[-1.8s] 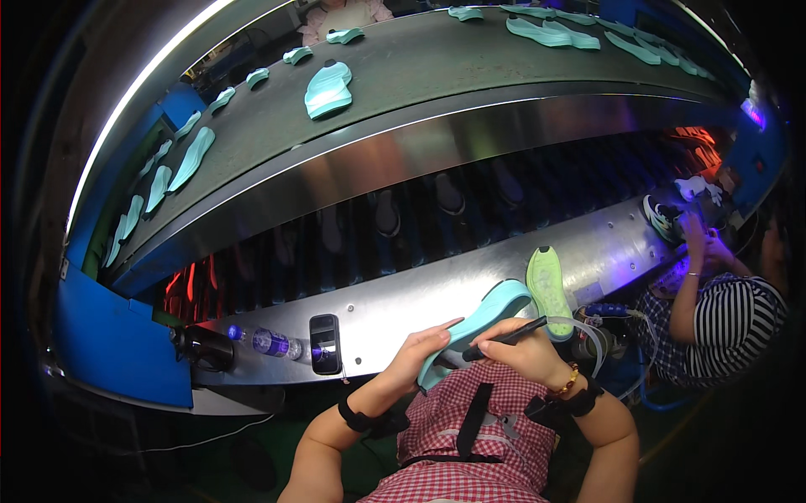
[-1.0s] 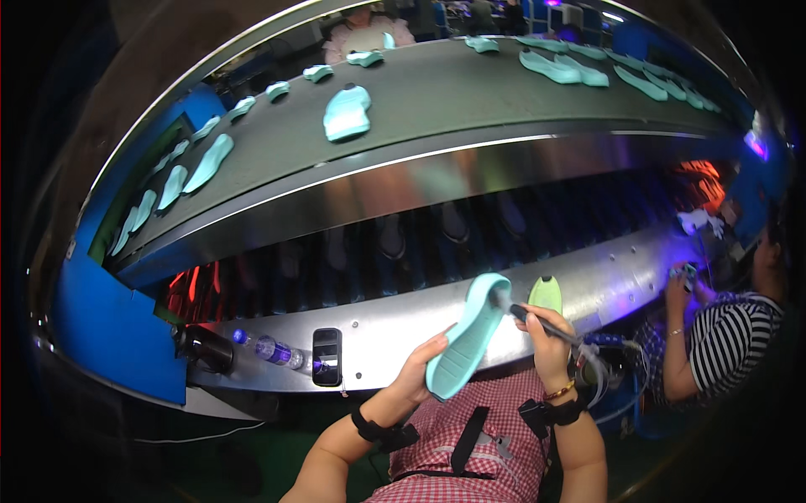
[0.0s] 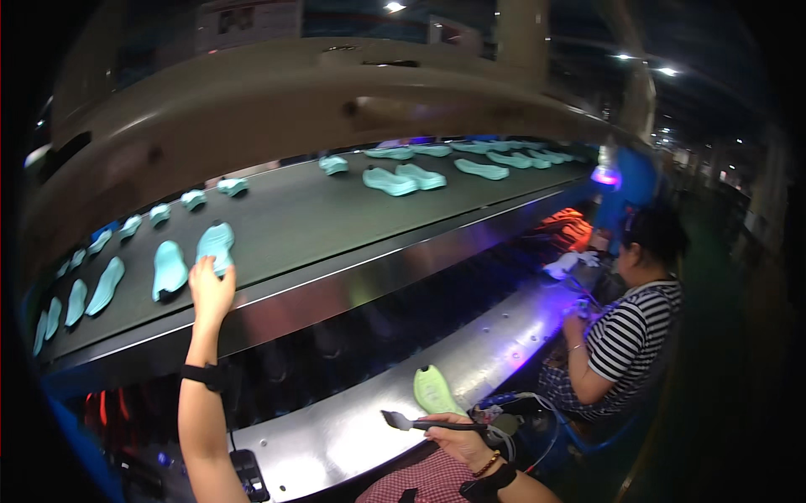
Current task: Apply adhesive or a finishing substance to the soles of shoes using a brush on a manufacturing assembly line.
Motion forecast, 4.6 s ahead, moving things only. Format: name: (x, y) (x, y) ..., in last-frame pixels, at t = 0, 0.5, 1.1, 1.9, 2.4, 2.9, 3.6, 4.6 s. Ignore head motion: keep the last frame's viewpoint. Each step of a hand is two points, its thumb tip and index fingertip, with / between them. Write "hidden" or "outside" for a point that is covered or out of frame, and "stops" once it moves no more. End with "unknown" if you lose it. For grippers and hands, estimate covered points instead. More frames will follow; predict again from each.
black-handled glue brush: (432, 425) (436, 420) (402, 432) (398, 443) (417, 470) (416, 469) (417, 472) (449, 462)
turquoise shoe sole: (215, 249) (235, 305) (374, 462) (374, 454) (332, 442) (326, 438) (385, 424) (372, 437)
left hand: (226, 270)/(211, 257) (228, 364)/(229, 340) (328, 450)/(379, 440) (325, 444)/(369, 429) (285, 446)/(327, 420) (272, 447)/(323, 416) (356, 443)/(383, 441) (335, 446)/(364, 439)
right hand: (433, 431)/(423, 418) (436, 425)/(430, 416) (399, 435)/(394, 428) (394, 454)/(386, 445) (414, 482)/(400, 472) (417, 477)/(404, 470) (418, 482)/(403, 473) (454, 469)/(442, 464)

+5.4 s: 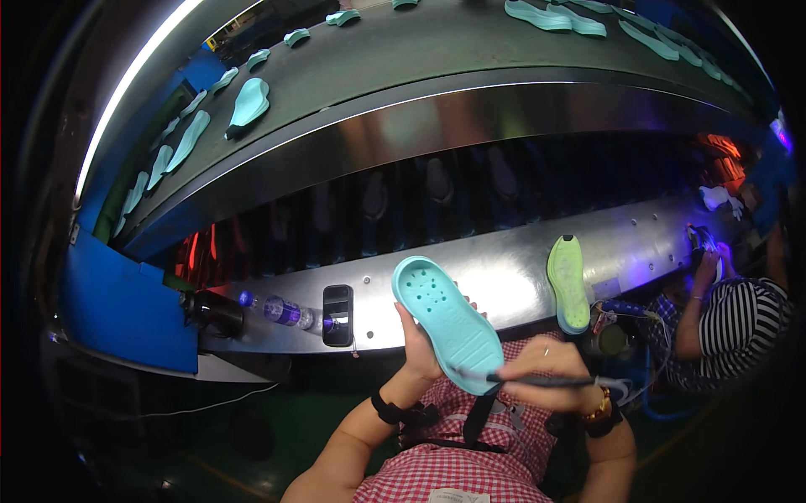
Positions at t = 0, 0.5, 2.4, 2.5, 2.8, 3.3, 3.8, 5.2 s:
black-handled glue brush: (519, 379) (516, 391) (546, 374) (542, 369) (549, 359) (539, 331) (548, 318) (589, 311)
turquoise shoe sole: (448, 324) (433, 313) (502, 341) (503, 341) (496, 342) (512, 315) (510, 294) (322, 80)
left hand: (392, 304)/(456, 288) (369, 301)/(441, 275) (482, 328)/(495, 338) (481, 328)/(495, 338) (477, 330)/(489, 335) (480, 317)/(501, 317) (476, 300)/(501, 297) (279, 128)/(322, 101)
right hand: (512, 388)/(507, 374) (508, 393)/(501, 375) (545, 389)/(525, 382) (545, 386)/(526, 379) (554, 374)/(537, 364) (537, 336)/(528, 327) (544, 319)/(538, 310) (611, 316)/(594, 302)

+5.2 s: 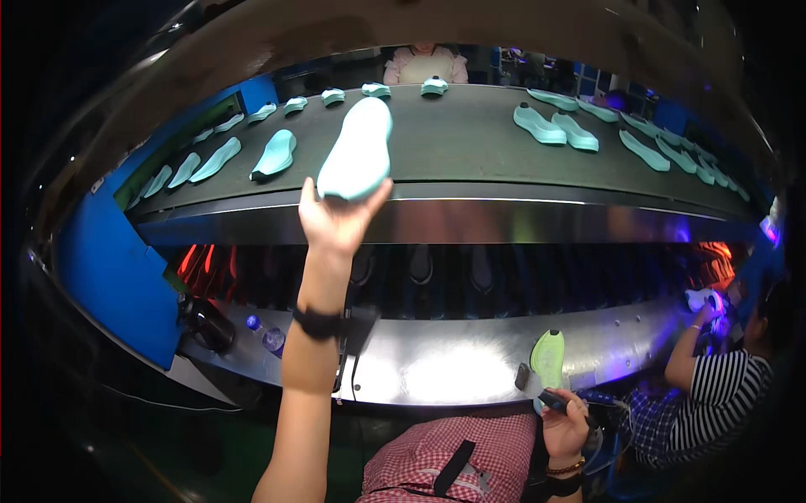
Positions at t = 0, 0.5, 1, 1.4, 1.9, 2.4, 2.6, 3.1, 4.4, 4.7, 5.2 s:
black-handled glue brush: (553, 399) (556, 394) (577, 399) (568, 400) (583, 369) (555, 405) (556, 395) (542, 388) (535, 413) (530, 421) (529, 424)
turquoise shoe sole: (356, 151) (333, 142) stops
turquoise shoe sole: (538, 124) (538, 124) (538, 124) (538, 124) (533, 130) (431, 135) (429, 156) (415, 376) (482, 391) (486, 389) (468, 365)
turquoise shoe sole: (574, 132) (574, 132) (574, 132) (574, 132) (583, 139) (498, 136) (488, 144) stops
left hand: (312, 190)/(352, 174) (408, 164)/(390, 149) (568, 184)/(545, 151) (565, 154)/(557, 111) (580, 159)/(560, 140) (466, 157)/(438, 147) (426, 176)/(412, 168) (394, 359)/(438, 356) (451, 363)/(496, 367) (453, 362)/(504, 366) (418, 354)/(479, 342)
right hand: (573, 406)/(559, 391) (556, 399)/(559, 386) (574, 401)/(567, 397) (569, 407)/(565, 398) (655, 333)/(648, 322) (556, 408)/(553, 405) (558, 399)/(558, 390) (543, 391)/(542, 381) (526, 418)/(525, 405) (523, 423)/(520, 408) (521, 434)/(521, 421)

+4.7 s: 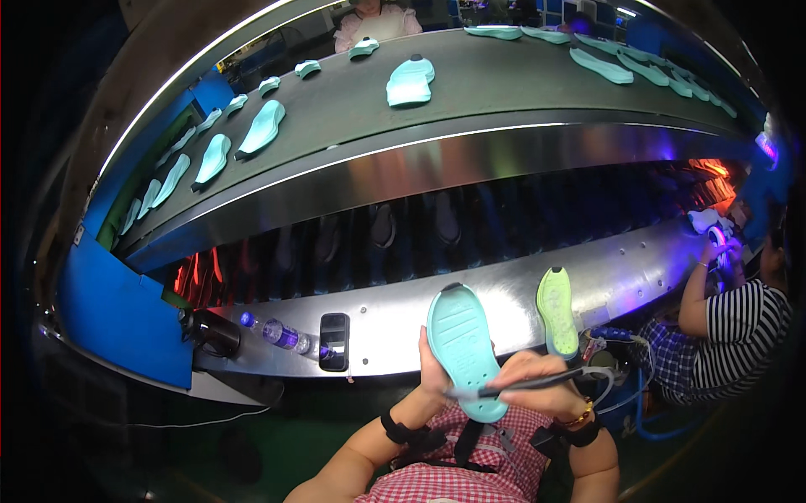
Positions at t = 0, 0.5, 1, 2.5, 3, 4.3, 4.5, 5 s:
black-handled glue brush: (513, 386) (512, 390) (520, 371) (539, 403) (552, 401) (535, 393) (534, 395) (531, 386)
turquoise shoe sole: (465, 352) (438, 329) (439, 322) (493, 359) (457, 348) (449, 330) (453, 325) (481, 307)
left hand: (424, 327)/(480, 323) (381, 325)/(443, 302) (379, 317)/(444, 291) (453, 349)/(479, 352) (407, 314)/(461, 320) (388, 319)/(453, 297) (390, 315)/(457, 294) (446, 327)/(484, 306)
right hand: (504, 389)/(498, 373) (506, 401)/(501, 387) (518, 384)/(515, 369) (540, 414)/(530, 404) (538, 411)/(536, 395) (529, 398)/(525, 381) (526, 403)/(521, 388) (527, 387)/(523, 374)

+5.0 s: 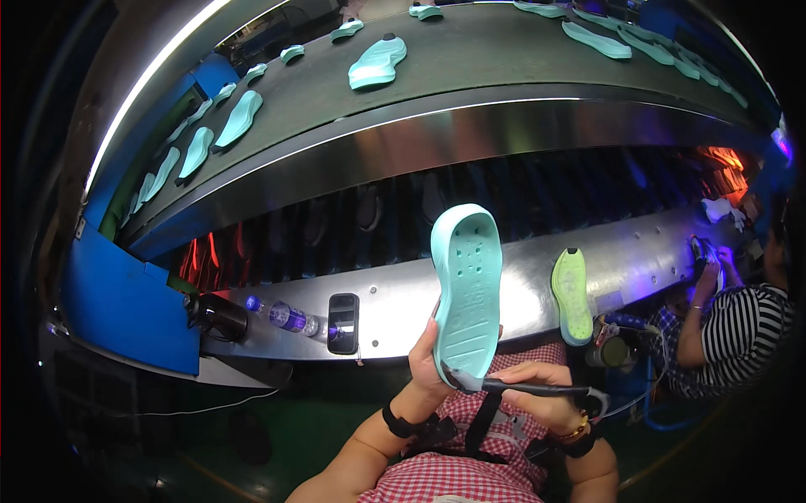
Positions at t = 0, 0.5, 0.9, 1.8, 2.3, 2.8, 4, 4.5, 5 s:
black-handled glue brush: (516, 386) (523, 378) (536, 381) (561, 365) (552, 344) (556, 317) (586, 325) (575, 328) (601, 323)
turquoise shoe sole: (466, 296) (479, 286) (512, 307) (507, 343) (514, 329) (505, 311) (301, 97) stops
turquoise shoe sole: (377, 63) (377, 63) (377, 63) (377, 63) (377, 63) (377, 63) (369, 63) (361, 114) (457, 296)
left hand: (426, 316)/(471, 293) (438, 314)/(470, 285) (470, 311)/(499, 308) (489, 335)/(502, 336) (485, 327)/(506, 326) (481, 318)/(500, 314) (364, 79)/(341, 75) (325, 138)/(315, 133) (406, 289)/(443, 288)
right hand: (512, 387)/(509, 372) (518, 387)/(510, 369) (528, 394)/(520, 380) (564, 382)/(550, 372) (550, 345)/(542, 337) (553, 316)/(550, 306) (583, 330)/(586, 315) (576, 330)/(573, 321) (605, 331)/(602, 322)

